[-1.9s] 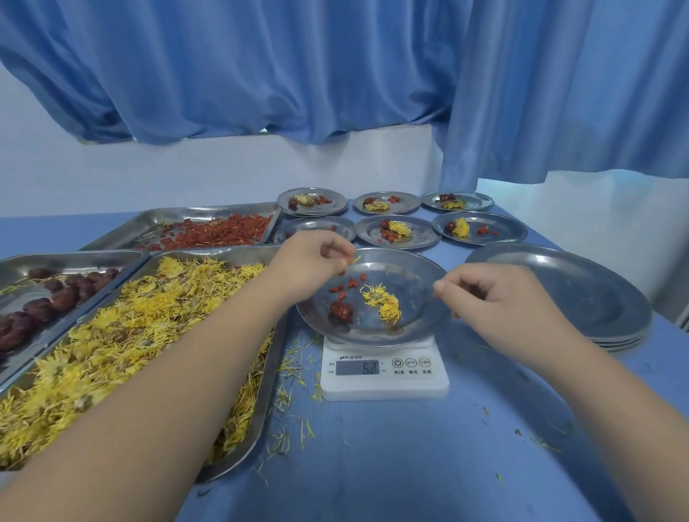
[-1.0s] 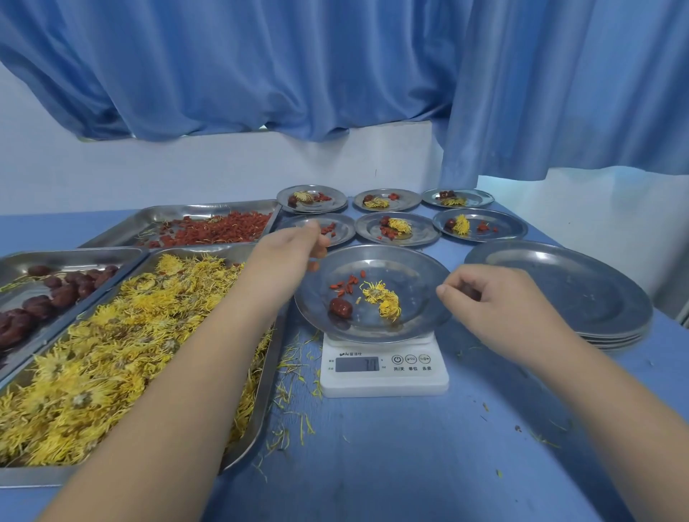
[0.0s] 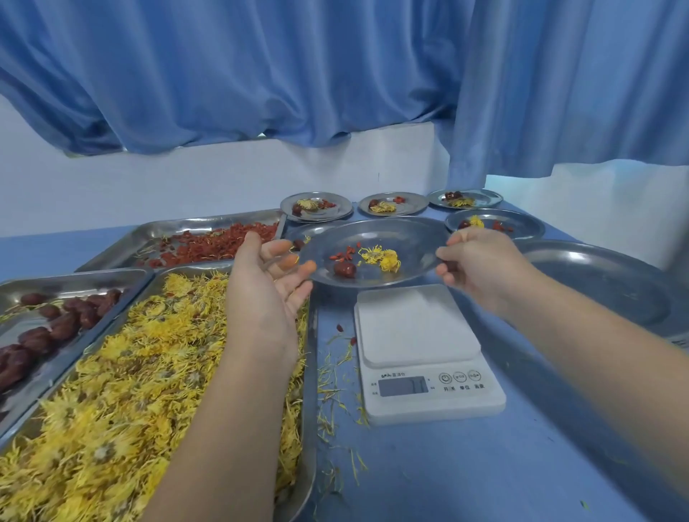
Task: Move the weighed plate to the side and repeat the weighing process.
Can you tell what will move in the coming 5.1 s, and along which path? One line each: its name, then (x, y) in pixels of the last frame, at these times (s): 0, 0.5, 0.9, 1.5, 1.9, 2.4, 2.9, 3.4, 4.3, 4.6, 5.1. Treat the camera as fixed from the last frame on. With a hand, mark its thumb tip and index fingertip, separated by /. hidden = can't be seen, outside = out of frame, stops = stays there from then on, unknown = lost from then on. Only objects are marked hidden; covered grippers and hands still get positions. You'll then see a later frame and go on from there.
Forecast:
round steel plate: (377, 251) (326, 226) (318, 234) (308, 234) (321, 236) stops
round steel plate: (607, 285) (607, 285) (607, 285) (607, 285) (607, 285) (592, 282) (490, 257) (421, 301) (426, 310) stops
left hand: (256, 231)/(296, 242) (244, 241)/(281, 241) (236, 241)/(271, 240) (288, 241)/(304, 246) (351, 262)/(363, 267) (348, 269)/(360, 272) (331, 262)/(340, 262) (321, 257)/(327, 255) (324, 261)/(325, 258) (328, 262)/(330, 260) (331, 263)/(333, 261)
right hand: (439, 255)/(448, 244) (372, 239)/(367, 234) (350, 244)/(351, 242) (333, 236)/(343, 247) (485, 268)/(489, 264) (551, 308)/(542, 307) (505, 281)/(496, 280) (452, 319)/(444, 322) (455, 374)/(464, 356) (496, 425)/(486, 384) (473, 422)/(494, 391)

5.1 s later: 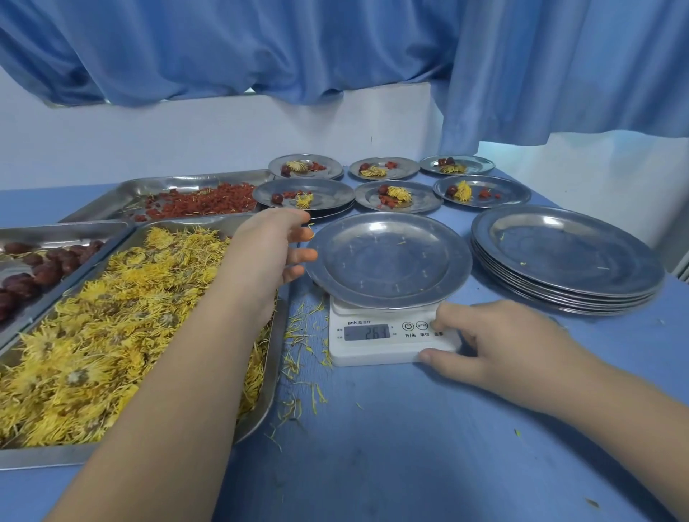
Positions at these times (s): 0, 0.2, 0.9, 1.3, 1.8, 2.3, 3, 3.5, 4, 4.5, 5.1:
yellow dried chrysanthemum: hidden hidden hidden hidden (157, 265) (213, 218) (353, 280) stops
yellow dried chrysanthemum: hidden hidden hidden hidden hidden hidden hidden hidden hidden (180, 267) (233, 215)
left hand: (302, 212)/(307, 213) (307, 214)/(311, 216) (157, 162)/(219, 201) (133, 191)/(150, 231) (162, 268)/(162, 259) (218, 216)/(224, 227) (348, 249)/(357, 224) (169, 232)/(178, 232) (81, 258)/(91, 258) (171, 278)/(191, 262) (224, 210)/(240, 196)
right hand: (424, 360)/(450, 336) (427, 351)/(442, 336) (367, 314)/(416, 343) (367, 321)/(419, 344) (369, 323)/(422, 342) (371, 315)/(423, 340) (377, 315)/(425, 340) (368, 326)/(421, 346) (362, 325)/(407, 347) (361, 323)/(398, 348) (361, 324)/(411, 347)

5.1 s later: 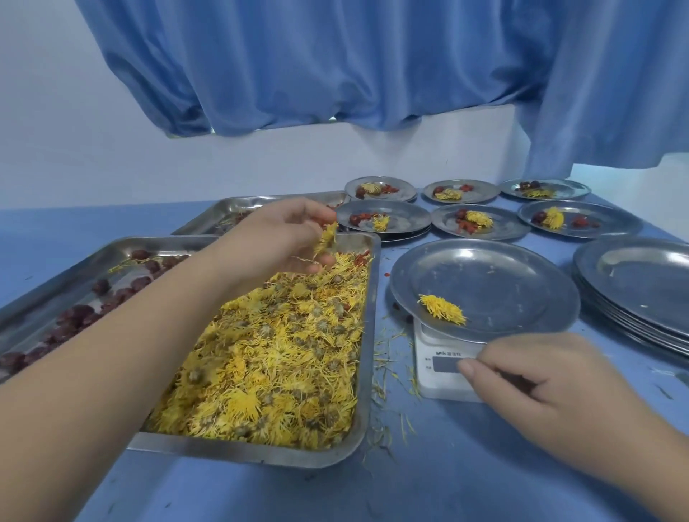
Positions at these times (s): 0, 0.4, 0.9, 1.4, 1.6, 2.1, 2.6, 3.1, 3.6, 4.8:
yellow dried chrysanthemum: (325, 238) (467, 278) (464, 288) stops
dried red date: hidden hidden hidden hidden hidden (200, 260) (202, 248) (413, 230) (436, 285) (436, 285)
left hand: (322, 234)/(337, 221) (472, 259)/(458, 258) (418, 245)/(438, 241) (269, 253)/(277, 251) (174, 252)/(184, 254) (184, 268)/(207, 256) (208, 239)/(210, 234) (434, 239)/(445, 228) (434, 237)/(436, 217) (305, 237)/(318, 238)
right hand: (466, 361)/(520, 391) (476, 351)/(537, 383) (455, 364)/(510, 392) (418, 370)/(474, 398) (385, 365)/(438, 395) (365, 351)/(374, 371) (359, 358)/(373, 382) (383, 350)/(412, 377) (402, 320)/(430, 352) (440, 221)/(463, 239)

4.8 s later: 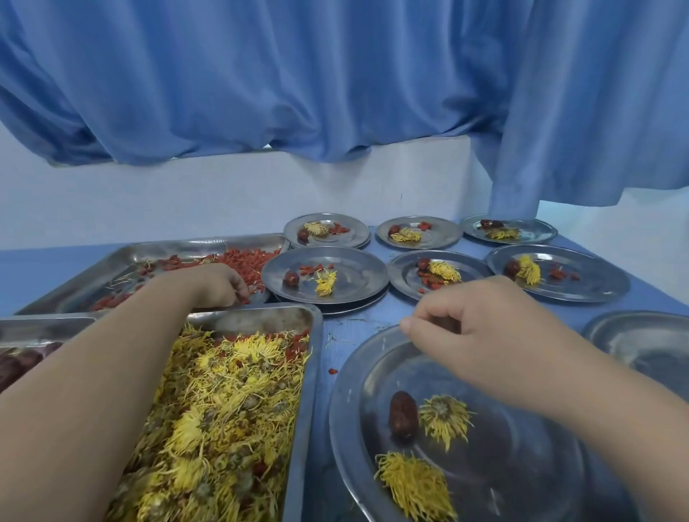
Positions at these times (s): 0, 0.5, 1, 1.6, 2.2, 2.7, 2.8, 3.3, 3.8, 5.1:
round steel plate: (479, 434) (479, 434) (479, 434) (479, 434) (479, 434) (479, 434) (479, 434) (479, 434) (479, 434) (457, 386)
pinch of red goji berries: hidden (235, 292) (221, 282) (359, 308) (499, 444) (495, 437) stops
left hand: (227, 303)/(245, 303) (231, 293)/(226, 301) (219, 276)/(222, 286) (353, 315)/(370, 317) (498, 407)/(527, 409) (510, 411)/(523, 416) (489, 416)/(520, 403) (483, 414)/(537, 422) (486, 421)/(531, 424) (275, 324)/(320, 320)
right hand: (403, 319)/(439, 348) (409, 311)/(451, 350) (409, 314)/(453, 354) (489, 302)/(517, 345) (647, 476)/outside (639, 473)/outside (632, 471)/outside (644, 469)/outside (650, 473)/outside (591, 435)/(613, 433)

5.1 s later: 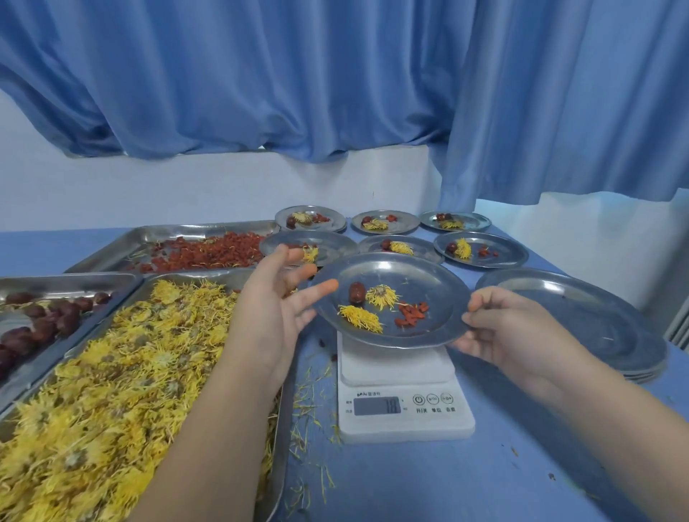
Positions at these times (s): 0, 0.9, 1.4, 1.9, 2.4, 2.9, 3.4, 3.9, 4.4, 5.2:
round steel plate: (391, 299) (389, 190) (379, 216) (378, 215) (381, 220) stops
round steel plate: (581, 315) (581, 315) (581, 315) (581, 315) (581, 315) (581, 315) (562, 316) (527, 290) (394, 327) (400, 332)
left hand: (286, 246)/(310, 250) (214, 173)/(243, 170) (230, 201)/(264, 195) (258, 201)/(280, 201) (305, 193)/(317, 193) (361, 244)/(373, 240) (324, 296)/(339, 294) (315, 291)/(327, 285) (284, 285)/(291, 279) (295, 289)/(298, 285)
right hand: (462, 321)/(467, 313) (418, 202)/(418, 193) (400, 207)/(397, 210) (396, 213)/(405, 211) (396, 205)/(396, 210) (522, 306)/(519, 303) (564, 358)/(549, 352) (542, 309)/(535, 313) (432, 353)/(425, 359) (452, 442)/(439, 402)

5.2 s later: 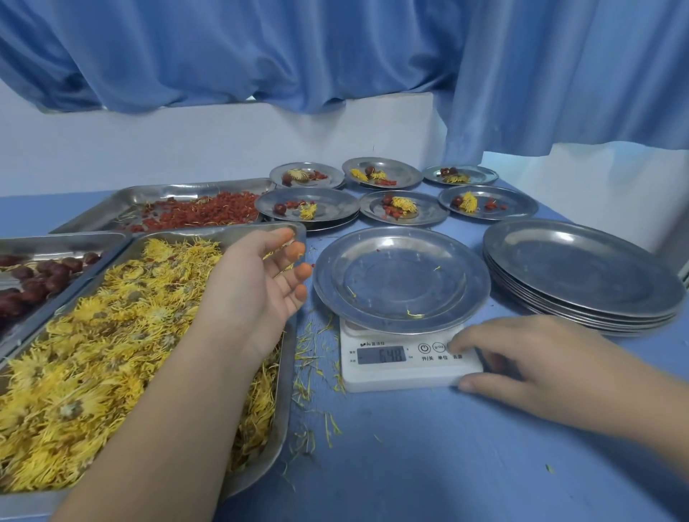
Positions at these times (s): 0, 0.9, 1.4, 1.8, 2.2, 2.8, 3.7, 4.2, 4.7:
clump of yellow chrysanthemums: hidden hidden hidden hidden (62, 367) (116, 323) (312, 252) (425, 294) hidden
left hand: (291, 235)/(295, 231) (299, 227)/(308, 225) (237, 222)/(249, 217) (110, 341)/(87, 364) (91, 358)/(98, 352) (146, 317)/(139, 329) (290, 232)/(293, 255) (395, 239)/(363, 270) (144, 233)/(146, 242)
right hand: (461, 386)/(446, 349) (442, 329)/(459, 351) (435, 319)/(465, 348) (417, 352)/(443, 371) (416, 347)/(451, 372) (416, 356)/(442, 373) (425, 324)/(456, 354) (437, 312)/(477, 342) (332, 301)/(366, 331)

